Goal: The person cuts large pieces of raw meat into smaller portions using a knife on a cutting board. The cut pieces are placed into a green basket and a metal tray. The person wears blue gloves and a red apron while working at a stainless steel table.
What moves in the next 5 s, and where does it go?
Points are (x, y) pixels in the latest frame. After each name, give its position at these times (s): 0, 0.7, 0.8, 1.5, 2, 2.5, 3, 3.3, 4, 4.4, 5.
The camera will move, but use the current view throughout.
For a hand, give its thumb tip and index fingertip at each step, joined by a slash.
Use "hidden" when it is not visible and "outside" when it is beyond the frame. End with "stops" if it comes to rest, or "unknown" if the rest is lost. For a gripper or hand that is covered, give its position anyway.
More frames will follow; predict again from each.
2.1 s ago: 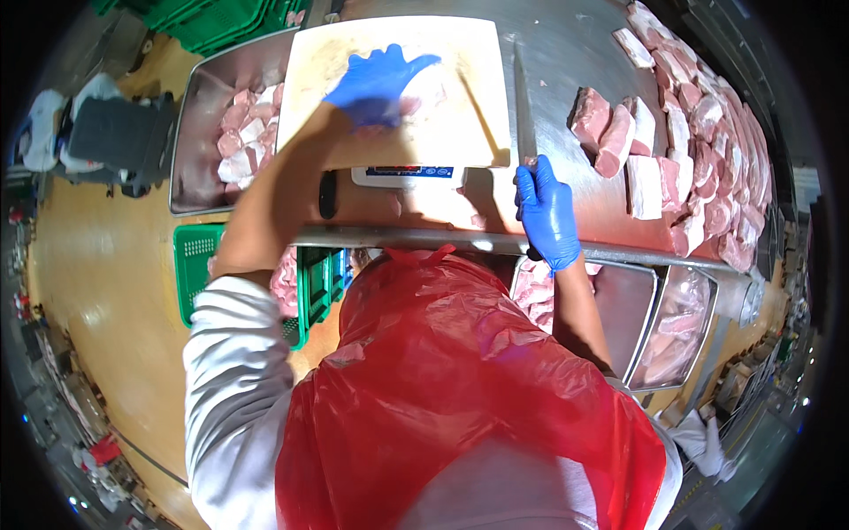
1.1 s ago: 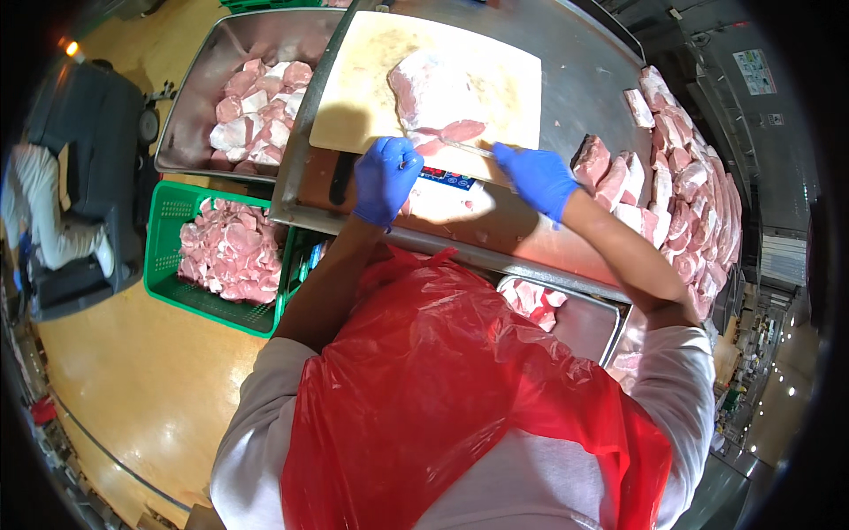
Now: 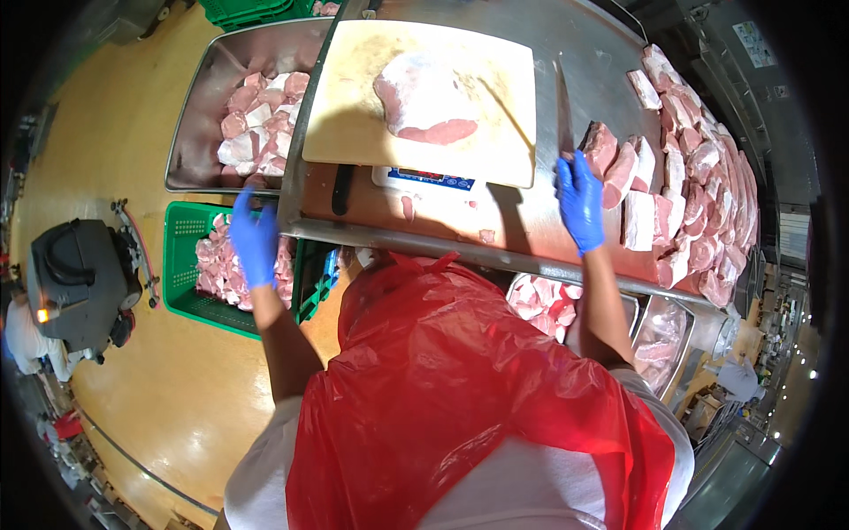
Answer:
long knife with black handle: (565, 132) (484, 140) (467, 133) (517, 150) (465, 145) (491, 174) (513, 103) (501, 122) (408, 85) (487, 158) (438, 141)
small pork trimming: hidden hidden hidden hidden (410, 133) (310, 149) hidden hidden hidden hidden hidden
left hand: (266, 204)/(252, 185) (412, 130)/(391, 104) (416, 136)/(398, 116) (417, 149)/(408, 139) (435, 161)/(427, 145) (304, 163)/(293, 161) (276, 134)/(278, 119) (386, 80)/(387, 63) (358, 140)/(361, 129) (385, 124)/(381, 105) (352, 114)/(348, 118)
right hand: (558, 164)/(559, 161) (497, 173)/(503, 169) (483, 163)/(489, 159) (538, 185)/(542, 179) (494, 168)/(498, 159) (522, 204)/(522, 191) (504, 144)/(507, 145) (496, 162)/(500, 164) (424, 131)/(434, 125) (501, 203)/(511, 196) (469, 176)/(471, 160)

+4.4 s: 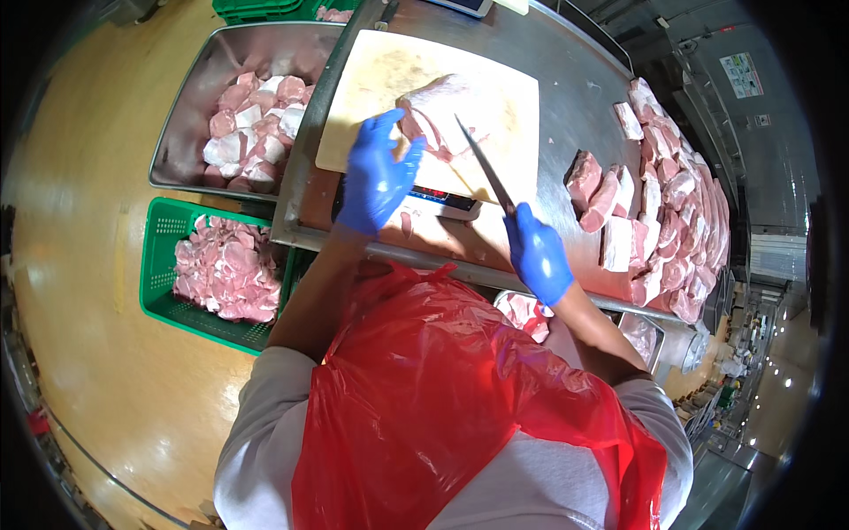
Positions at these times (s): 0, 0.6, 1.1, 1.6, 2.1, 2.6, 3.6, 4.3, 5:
long knife with black handle: (495, 182) (448, 162) (545, 175) (541, 177) (501, 179) (505, 189) (518, 204) (507, 211) (581, 205)
fat-capped pork chunk: (442, 114) (442, 114) (442, 114) (471, 130) (462, 122) stops
thin pork slice: (411, 129) (390, 131) hidden hidden hidden hidden hidden hidden hidden
flat pink pork slice: hidden hidden hidden hidden hidden (423, 153) (402, 154) (395, 153) hidden
left hand: (409, 140)/(408, 122) (369, 125)/(363, 129) (254, 175)/(239, 153) (462, 145)/(489, 122) (430, 158)/(434, 142) (407, 163)/(407, 161) (354, 177)/(346, 175) (400, 161)/(388, 151) (237, 189)/(227, 172)
right hand: (506, 225)/(515, 219) (474, 197)/(477, 182) (534, 209)/(539, 208) (533, 207)/(537, 205) (506, 208)/(512, 207) (537, 213)/(537, 203) (550, 233)/(547, 222) (528, 238)/(531, 226) (570, 226)/(570, 228)

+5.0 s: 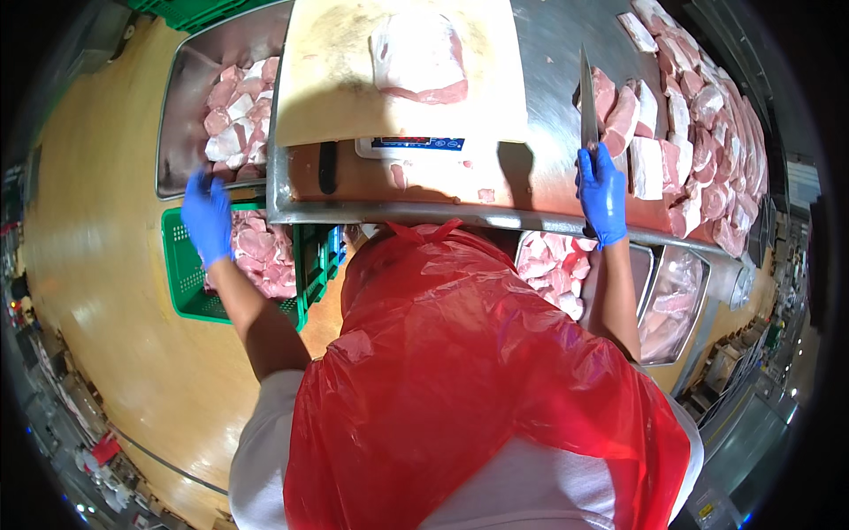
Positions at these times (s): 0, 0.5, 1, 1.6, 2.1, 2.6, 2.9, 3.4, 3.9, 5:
long knife with black handle: (589, 126) (536, 81) (631, 215) (601, 273) (616, 247) (613, 193) (604, 131) (399, 62) (495, 124) (450, 42)
long fat-capped pork loin piece: (620, 121) (620, 121) (620, 121) (598, 111) (598, 151) (480, 43) (386, 43) stops
left hand: (220, 187)/(208, 175) (446, 67)/(422, 10) (337, 10)/outside (611, 122)/(602, 87) (593, 163)/(601, 132) (466, 55)/(466, 42) (458, 137)/(461, 132) (357, 87)/(340, 76) (308, 122)/(295, 113) (316, 65)/(317, 33)
right hand: (580, 152)/(581, 155) (534, 116)/(537, 117) (614, 230)/(612, 232) (586, 287)/(584, 290) (612, 245)/(601, 242) (607, 194)/(598, 195) (593, 139)/(586, 143) (425, 92)/(434, 85) (530, 144)/(524, 128) (457, 92)/(467, 84)

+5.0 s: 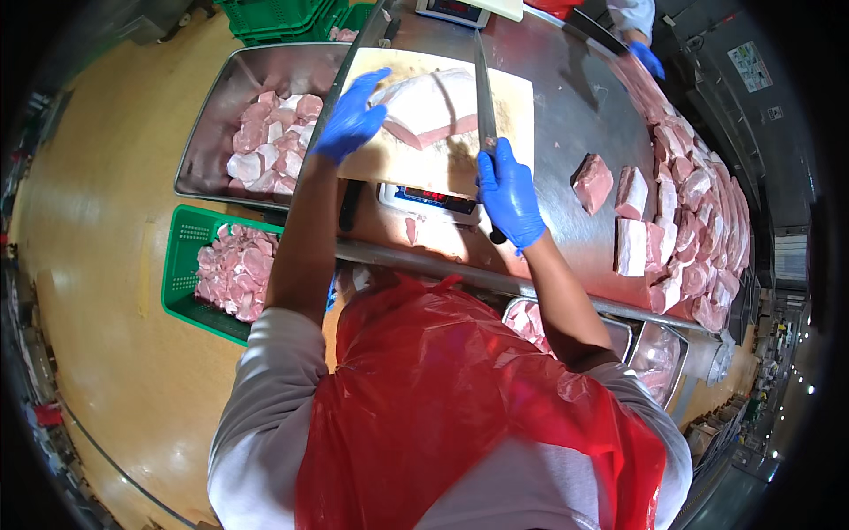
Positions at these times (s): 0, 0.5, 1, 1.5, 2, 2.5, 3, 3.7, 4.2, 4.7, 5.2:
long knife with black handle: (486, 119) (403, 115) (467, 177) (435, 175) (522, 171) (544, 227) (429, 145) (445, 167) (557, 213) (562, 169) (439, 136)
long fat-capped pork loin piece: (430, 106) (443, 114) (443, 114) (443, 114) (443, 114) (434, 127) (432, 129) (432, 129) (432, 129) (435, 138) (456, 124)
small pork trimming: hidden hidden hidden hidden hidden hidden hidden (421, 188) (283, 253) hidden hidden
left hand: (374, 112)/(381, 85) (398, 147)/(391, 132) (373, 137)/(361, 125) (377, 149)/(366, 145) (399, 138)/(379, 97) (438, 177)/(453, 171) (424, 177)/(417, 171) (427, 191)/(419, 183) (296, 251)/(281, 247) (464, 161)/(459, 94) (438, 184)/(417, 156)
right hand: (483, 161)/(492, 157) (423, 162)/(430, 151) (488, 221)/(492, 203) (449, 211)/(458, 197) (515, 210)/(523, 206) (536, 256)/(543, 255) (450, 178)/(455, 170) (477, 193)/(474, 181) (562, 235)/(564, 228) (548, 202)/(545, 202) (455, 169)/(461, 164)

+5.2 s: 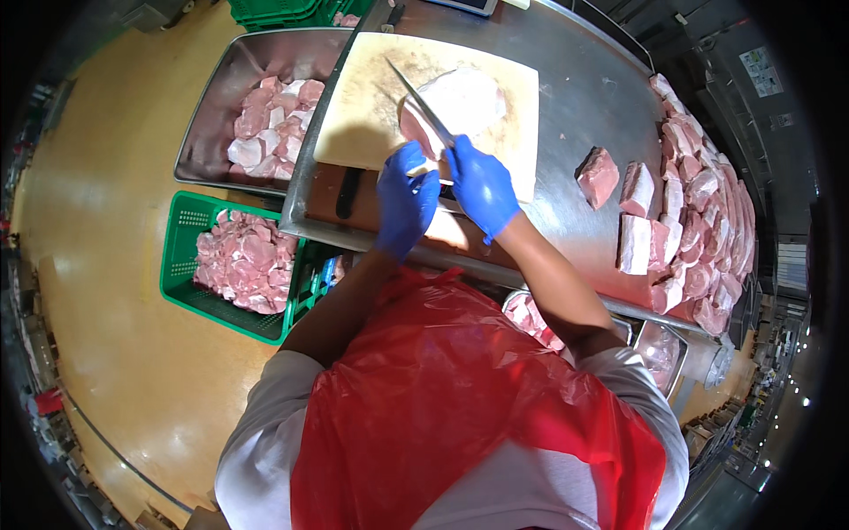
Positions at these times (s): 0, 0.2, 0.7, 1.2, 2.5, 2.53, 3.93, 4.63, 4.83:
long knife with black handle: (435, 123) (437, 138) (504, 169) (460, 162) (434, 120) (440, 131) (537, 167) (459, 145) (405, 100)
left hand: (434, 173)/(412, 144) (395, 170)/(386, 155) (445, 145)/(426, 136) (418, 147)/(411, 154) (381, 161)/(382, 145) (376, 158)/(374, 143) (406, 123)/(381, 90) (412, 136)/(402, 135) (410, 138)/(400, 141)
right hand: (451, 157)/(459, 152) (460, 170)/(465, 162) (519, 208)/(525, 201) (484, 188)/(485, 177) (452, 167)/(462, 161) (457, 177)/(466, 170) (526, 203)/(534, 199) (466, 181)/(475, 175) (426, 140)/(431, 128)

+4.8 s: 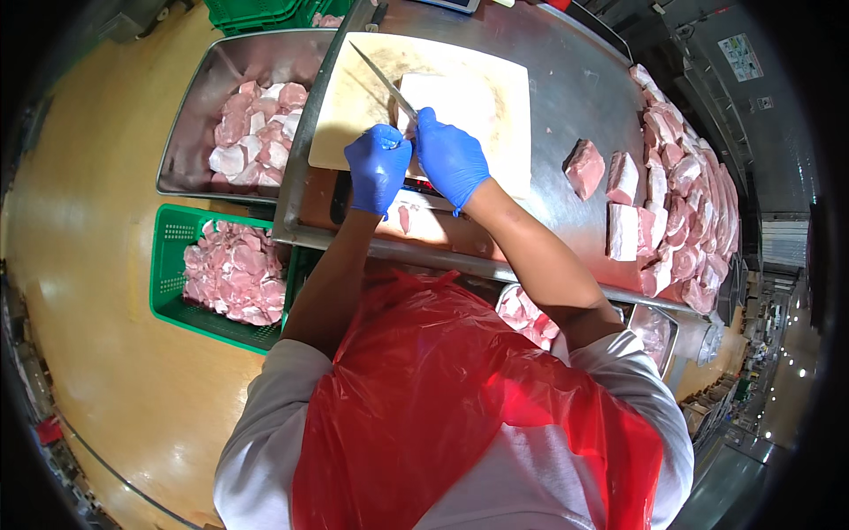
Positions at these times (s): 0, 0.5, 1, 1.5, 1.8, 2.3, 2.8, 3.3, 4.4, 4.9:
long knife with black handle: (401, 101) (487, 178) (454, 167) (538, 153) (554, 167) (522, 168) (379, 113) (502, 151) (483, 118) (451, 172)
long fat-capped pork loin piece: (444, 106) (444, 106) (444, 106) (444, 106) (437, 111) (411, 111) stops
left hand: (407, 139)/(397, 142) (397, 132)/(388, 133) (384, 146)/(374, 148) (428, 138)/(412, 98) (467, 138)/(473, 93) (375, 156)/(367, 130) (378, 189)/(379, 172) (393, 157)/(376, 144) (343, 127)/(338, 108) (399, 168)/(388, 151)
right hand: (424, 140)/(427, 128) (510, 215)/(515, 200) (479, 206)/(482, 189) (527, 187)/(531, 184) (543, 198)/(545, 197) (527, 201)/(528, 198) (404, 140)/(409, 130) (528, 178)/(529, 172) (484, 157)/(485, 153) (464, 210)/(470, 204)

